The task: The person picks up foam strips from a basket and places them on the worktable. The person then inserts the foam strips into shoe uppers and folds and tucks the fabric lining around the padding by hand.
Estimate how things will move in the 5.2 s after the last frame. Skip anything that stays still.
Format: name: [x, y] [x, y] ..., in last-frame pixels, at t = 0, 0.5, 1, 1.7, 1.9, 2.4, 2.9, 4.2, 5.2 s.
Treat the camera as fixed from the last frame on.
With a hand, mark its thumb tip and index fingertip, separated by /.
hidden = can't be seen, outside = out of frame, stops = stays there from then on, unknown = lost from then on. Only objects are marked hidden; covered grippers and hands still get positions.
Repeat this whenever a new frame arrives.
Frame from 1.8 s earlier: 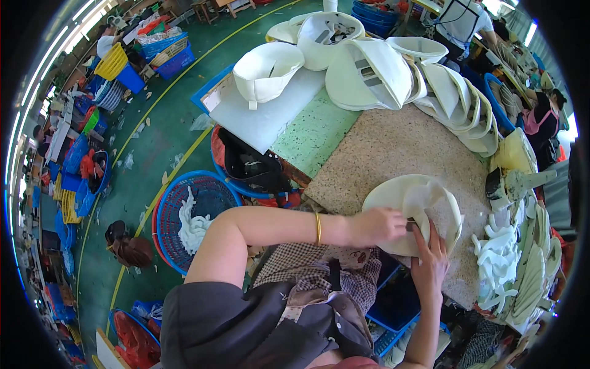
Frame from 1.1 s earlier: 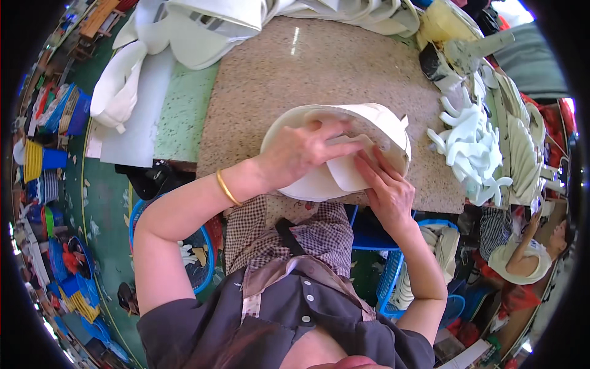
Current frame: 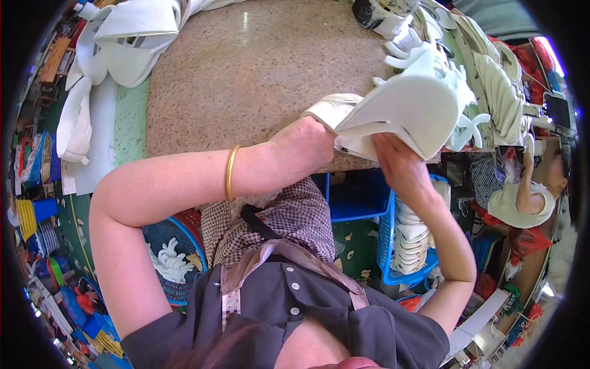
white shoe upper: [392, 118] [398, 113] [392, 103] [326, 117] [323, 95] [301, 93] [301, 96] [295, 101] [283, 98]
left hand: [321, 147]/[324, 133] [334, 133]/[337, 129] [337, 137]/[355, 118] [236, 117]/[242, 107] [262, 142]/[281, 121] [284, 142]/[286, 114] [258, 121]/[271, 94] [229, 116]/[241, 105] [223, 129]/[238, 116]
right hand: [384, 150]/[377, 131] [356, 150]/[361, 131] [361, 142]/[356, 124] [341, 152]/[330, 140] [339, 147]/[325, 137] [324, 135]/[321, 122] [319, 141]/[299, 112] [261, 140]/[270, 101] [265, 124]/[253, 106]

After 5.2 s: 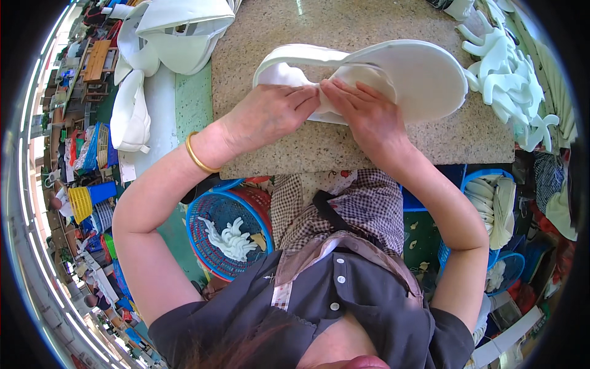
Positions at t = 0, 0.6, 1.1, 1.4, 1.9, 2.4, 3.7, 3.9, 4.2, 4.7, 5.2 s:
white shoe upper: [361, 81] [334, 106] [131, 106] stops
white shoe upper: [184, 32] [184, 32] [184, 32] [193, 14] [235, 88] [304, 81] [299, 142] [296, 144] [304, 141] [306, 143] [329, 135]
curved pale foam strip: hidden hidden hidden hidden hidden hidden [261, 110] [282, 105] [276, 112] [276, 111] [291, 124]
left hand: [299, 113]/[315, 100] [257, 125]/[265, 113] [139, 118]/[144, 108] [192, 23]/[198, 18] [156, 58]/[183, 48] [399, 24]/[411, 9] [259, 118]/[265, 90] [258, 119]/[268, 96] [258, 121]/[270, 96] [264, 127]/[270, 90] [281, 116]/[281, 88]
right hand: [344, 109]/[330, 90] [371, 136]/[346, 119] [243, 22]/[216, 9] outside outside [522, 104]/[532, 84] [279, 106]/[278, 82] [300, 100]/[304, 78] [295, 108]/[295, 87] [312, 99]/[309, 78] [320, 94]/[319, 80]

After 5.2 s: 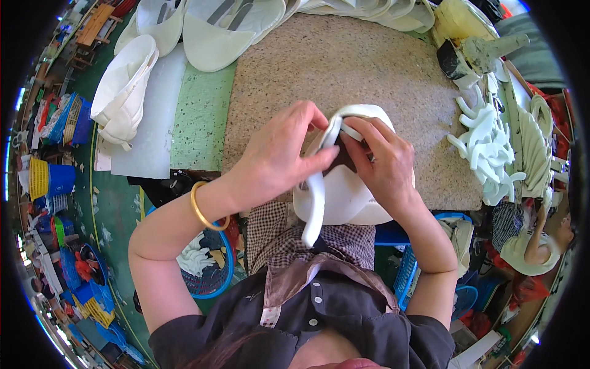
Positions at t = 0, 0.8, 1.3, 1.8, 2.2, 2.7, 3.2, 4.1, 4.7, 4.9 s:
white shoe upper: [350, 175] [355, 189] [360, 187] [358, 187] [371, 143] [352, 157] [330, 191] [390, 258] [410, 237] [401, 243]
curved pale foam strip: [321, 159] [328, 186] [337, 181] [333, 178] [380, 76] [372, 103] [355, 142] hidden hidden hidden
left hand: [316, 149]/[322, 122] [355, 123]/[353, 120] [363, 123]/[356, 119] [365, 125]/[359, 122] [330, 58]/[333, 53] [340, 119]/[362, 93] [339, 162]/[362, 134] [408, 239]/[441, 232] [398, 260]/[414, 249] [398, 215]/[402, 212]
right hand: [351, 138]/[354, 125] [377, 139]/[386, 139] [386, 140]/[392, 132] [386, 138]/[396, 116] [418, 120]/[430, 116] [397, 118]/[397, 101] [385, 148]/[390, 146] [467, 281]/[428, 247] [438, 252]/[416, 218] [425, 254]/[407, 230]

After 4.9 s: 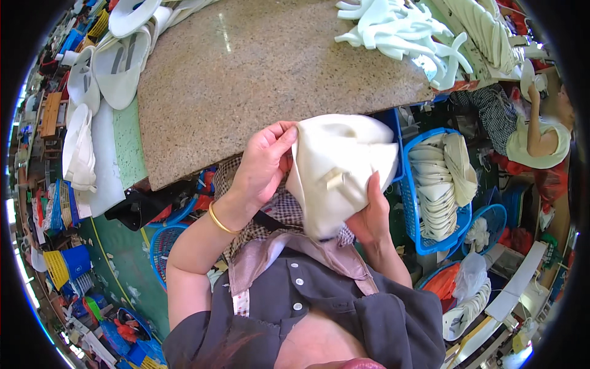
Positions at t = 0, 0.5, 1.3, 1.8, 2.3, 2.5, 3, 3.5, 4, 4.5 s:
white shoe upper: [341, 171] [336, 177] [339, 181] [337, 187] [354, 164] [341, 170] [347, 165] [330, 187] [331, 198] [328, 185]
left hand: [304, 138]/[314, 134] [281, 178]/[296, 168] [335, 143]/[324, 154] [348, 159]/[342, 158] [330, 181]/[323, 160] [317, 165]/[316, 157] [356, 146]/[361, 153] [334, 174]/[341, 159] [329, 197]/[328, 204] [313, 197]/[322, 183]
right hand: [375, 171]/[344, 154] [370, 190]/[345, 173] [343, 205]/[330, 186] [384, 187]/[344, 174] [351, 188]/[332, 174] [365, 186]/[334, 174] [349, 222]/[348, 181] [366, 196]/[345, 180] [370, 209]/[342, 194] [359, 206]/[340, 190]

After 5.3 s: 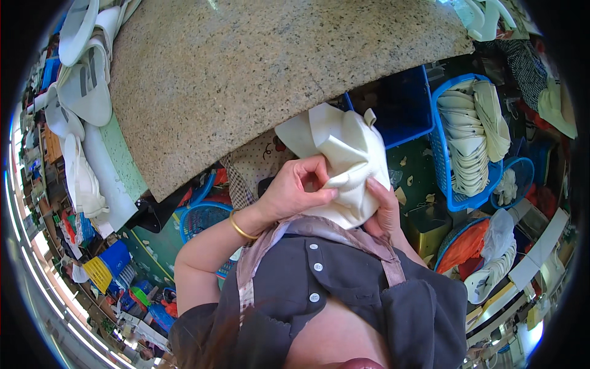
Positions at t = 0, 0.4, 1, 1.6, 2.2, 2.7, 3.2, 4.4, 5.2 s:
white shoe upper: [341, 164] [335, 170] [359, 176] [351, 156] [352, 160] [346, 156] [341, 159] [331, 171] [349, 152]
left hand: [336, 196]/[334, 181] [336, 200]/[339, 181] [325, 145]/[338, 143] [339, 209]/[338, 191] [332, 195]/[326, 181] [334, 187]/[318, 181] [338, 196]/[316, 200] [314, 214]/[319, 194] [344, 200]/[328, 187]
right hand: [370, 178]/[360, 158] [367, 179]/[355, 167] [367, 202]/[357, 173] [381, 163]/[364, 146] [382, 160]/[372, 139] [365, 168]/[358, 143] [359, 181]/[351, 153] [360, 170]/[343, 148] [361, 186]/[357, 156]

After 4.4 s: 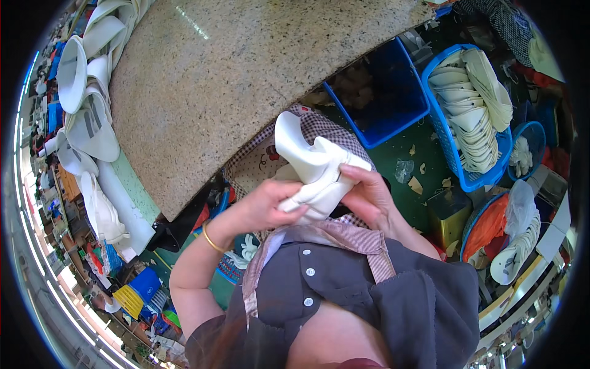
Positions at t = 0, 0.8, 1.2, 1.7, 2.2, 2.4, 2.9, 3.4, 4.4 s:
white shoe upper: [318, 171] [330, 150] [343, 161] [355, 163] [346, 158] [335, 153] [187, 110] [202, 96] [211, 100]
left hand: [307, 215]/[311, 195] [333, 197]/[314, 187] [328, 207]/[323, 197] [322, 204]/[326, 187] [312, 197]/[313, 188] [304, 205]/[297, 197] [204, 159]/[198, 144] [202, 123]/[207, 103] [209, 116]/[199, 90]
right hand: [344, 165]/[328, 147] [347, 181]/[340, 152] [347, 186]/[343, 149] [353, 168]/[345, 145] [353, 186]/[346, 147] [350, 185]/[352, 134] [252, 113]/[195, 100] [254, 120]/[221, 91] [280, 84]/[230, 87]

